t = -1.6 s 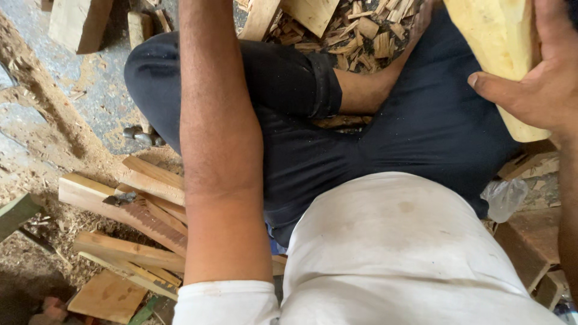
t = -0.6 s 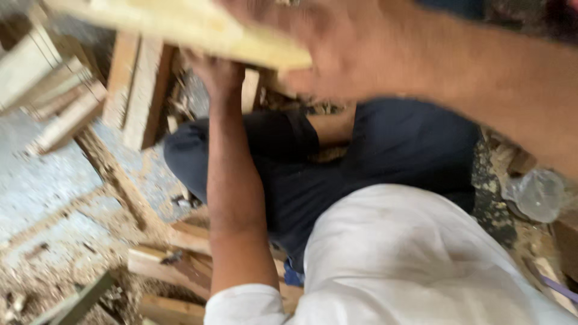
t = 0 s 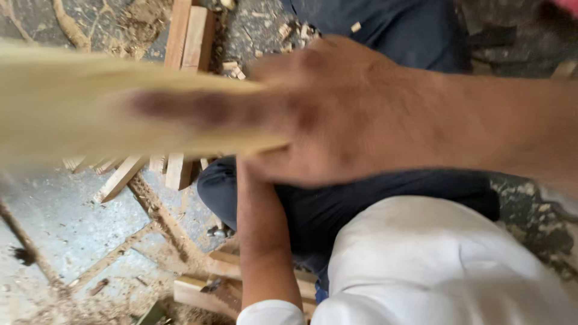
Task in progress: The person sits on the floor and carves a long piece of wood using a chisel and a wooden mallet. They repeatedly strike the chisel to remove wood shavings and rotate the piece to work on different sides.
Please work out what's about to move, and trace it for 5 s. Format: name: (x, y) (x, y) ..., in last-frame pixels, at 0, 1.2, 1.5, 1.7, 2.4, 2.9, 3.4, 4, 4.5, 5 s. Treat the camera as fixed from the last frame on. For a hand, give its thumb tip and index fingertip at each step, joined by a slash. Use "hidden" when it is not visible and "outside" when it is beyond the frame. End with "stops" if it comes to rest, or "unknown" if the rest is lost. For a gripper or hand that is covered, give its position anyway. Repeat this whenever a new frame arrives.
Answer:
pale wooden mallet: (99, 104) (263, 77) (217, 69) (123, 101) (25, 136) (48, 110) (152, 85) (86, 136) (135, 115) (175, 119)
wide chisel with wooden handle: hidden hidden (190, 100) hidden hidden hidden (211, 102) hidden hidden hidden
left hand: (253, 93)/(241, 83) (251, 69)/(235, 56) (219, 87)/(195, 75) (233, 81)/(219, 73) (246, 93)/(234, 84) (245, 91)/(232, 82) (230, 83)/(220, 78) (243, 85)/(233, 77) (243, 85)/(233, 75) (229, 95)/(221, 85)
right hand: (267, 148)/(207, 111) (331, 125)/(293, 68) (318, 138)/(284, 67) (262, 145)/(192, 85) (233, 143)/(135, 94) (246, 143)/(162, 107) (254, 126)/(179, 65) (217, 163)/(96, 114) (232, 125)/(129, 103) (244, 146)/(181, 121)

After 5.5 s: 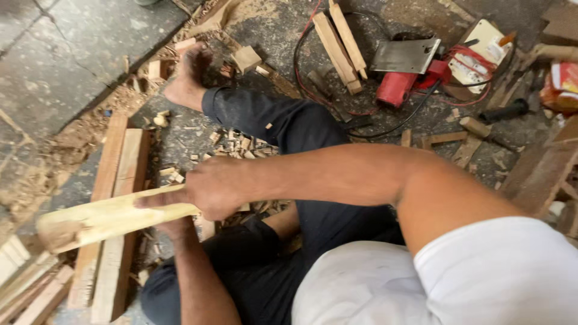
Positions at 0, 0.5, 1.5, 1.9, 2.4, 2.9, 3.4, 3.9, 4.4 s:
pale wooden mallet: (117, 217) (88, 207) (103, 202) outside outside outside (257, 182) stops
wide chisel with wooden handle: hidden hidden hidden hidden hidden hidden (142, 192) (157, 174) (159, 160)
left hand: (170, 191)/(161, 183) (177, 173)/(167, 165) (179, 170)/(162, 164) (163, 187)/(148, 176) (167, 177)/(145, 165) (173, 172)/(164, 162) (154, 169)/(154, 181) (164, 154)/(168, 163) (172, 144)/(172, 150)
right hand: (204, 218)/(136, 209) (203, 220)/(107, 170) (169, 205)/(74, 181) (142, 221)/(29, 193) (142, 220)/(40, 187) (170, 207)/(87, 177) (265, 206)/(257, 165) (268, 203)/(265, 168) (271, 201)/(267, 165)

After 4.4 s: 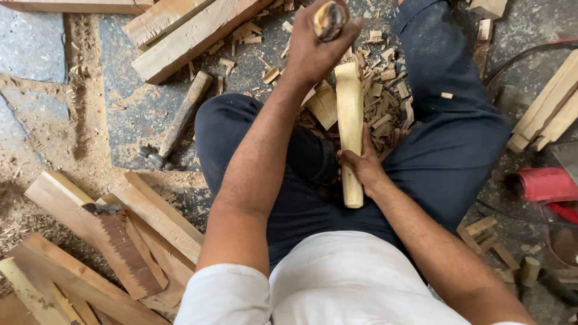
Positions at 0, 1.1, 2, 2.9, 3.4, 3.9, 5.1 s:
pale wooden mallet: (350, 128) (416, 76) (345, 8) hidden (371, 85) (368, 94) (376, 90)
wide chisel with wooden handle: (330, 23) (305, 19) (316, 37) (314, 37) (312, 36) (299, 58) (367, 124)
left hand: (360, 25)/(348, 27) (336, 11)/(322, 24) (344, 36)/(342, 41) (327, 52)/(319, 30) (339, 33)/(327, 30) (334, 49)/(322, 43) (409, 153)/(409, 143)
right hand: (342, 156)/(367, 124) (393, 129)/(468, 63) (381, 85)/outside (380, 96)/outside (357, 119)/(389, 84) (354, 125)/(387, 91) (363, 133)/(369, 125)

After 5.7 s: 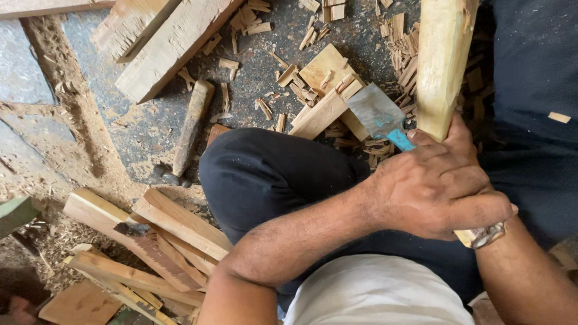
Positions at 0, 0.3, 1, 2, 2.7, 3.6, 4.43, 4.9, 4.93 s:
pale wooden mallet: (443, 68) (442, 67) (445, 65) outside outside outside outside (436, 13) (434, 15)
wide chisel with wooden handle: (424, 164) (431, 154) (427, 156) (439, 100) (462, 102) (443, 101) (409, 113) (250, 110) (265, 110)
left hand: (491, 202)/(502, 207) (508, 187)/(520, 184) (498, 189)/(513, 184) (540, 132)/(554, 77) (567, 134)/outside (546, 128)/(551, 88) (520, 139)/(485, 111) (247, 98)/(236, 103) (264, 103)/(253, 107)
right hand: (420, 131)/(432, 101) (447, 134)/(446, 105) (482, 137)/(451, 113) (546, 235)/outside outside (546, 243)/outside (517, 219)/(556, 188) (428, 75)/(483, 19) (427, 76)/(483, 24)

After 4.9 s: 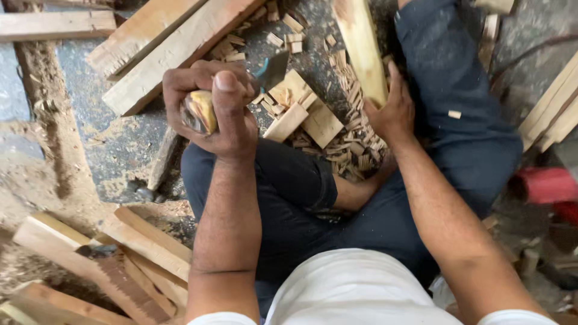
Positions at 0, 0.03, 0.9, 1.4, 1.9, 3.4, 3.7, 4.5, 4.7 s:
pale wooden mallet: (363, 50) (361, 49) (423, 82) (423, 82) (423, 82) (377, 78) (418, 99) outside (403, 107)
wide chisel with wooden handle: (230, 92) (241, 92) (384, 62) (390, 55) (387, 55) (342, 92) (351, 97) (376, 92) (369, 104)
notched wooden workpiece: (287, 122) (287, 122) (288, 123) (288, 115) (284, 111) hidden (325, 135) stops
left hand: (228, 81)/(219, 88) (241, 85)/(232, 91) (284, 139)/(271, 112) (279, 134)/(272, 111) (275, 130)/(257, 120) (376, 91)/(361, 92) (384, 97)/(369, 95) (404, 99)/(385, 96) (407, 103)/(394, 96)
right hand: (367, 96)/(395, 55) (365, 96)/(395, 57) (370, 116)/(385, 87) (369, 110)/(381, 83) (367, 107)/(375, 81) (368, 102)/(394, 76) (405, 116)/(419, 89) (497, 212)/(516, 187) (428, 179)/(462, 110)

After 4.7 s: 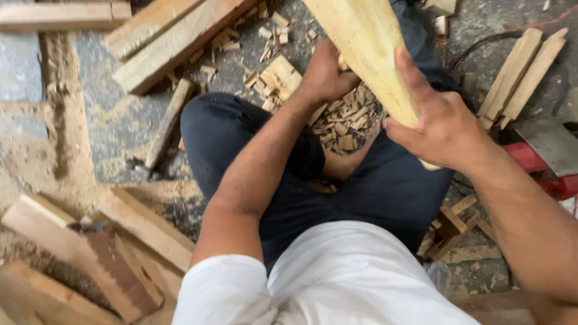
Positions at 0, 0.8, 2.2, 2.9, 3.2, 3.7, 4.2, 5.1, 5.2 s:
pale wooden mallet: (370, 54) (502, 66) (525, 106) (369, 27) (490, 35) (344, 24) (478, 69) (375, 48) (384, 52)
wide chisel with wooden handle: (344, 61) (355, 49) (341, 34) (350, 65) (329, 46) (343, 37) (350, 41) (339, 74) (301, 64)
left hand: (374, 55)/(363, 52) (381, 50)/(369, 43) (361, 40)/(352, 31) (368, 65)/(364, 39) (352, 47)/(346, 34) (362, 32)/(352, 21) (371, 46)/(364, 32) (351, 84)/(361, 61) (334, 70)/(342, 48)
right hand: (400, 130)/(418, 62) (451, 153)/(461, 143) (452, 114)/(479, 75) (424, 92)/(435, 50) (452, 84)/(508, 32) (371, 62)/(390, 51) (395, 69)/outside (389, 113)/(411, 37) (383, 107)/(414, 43)

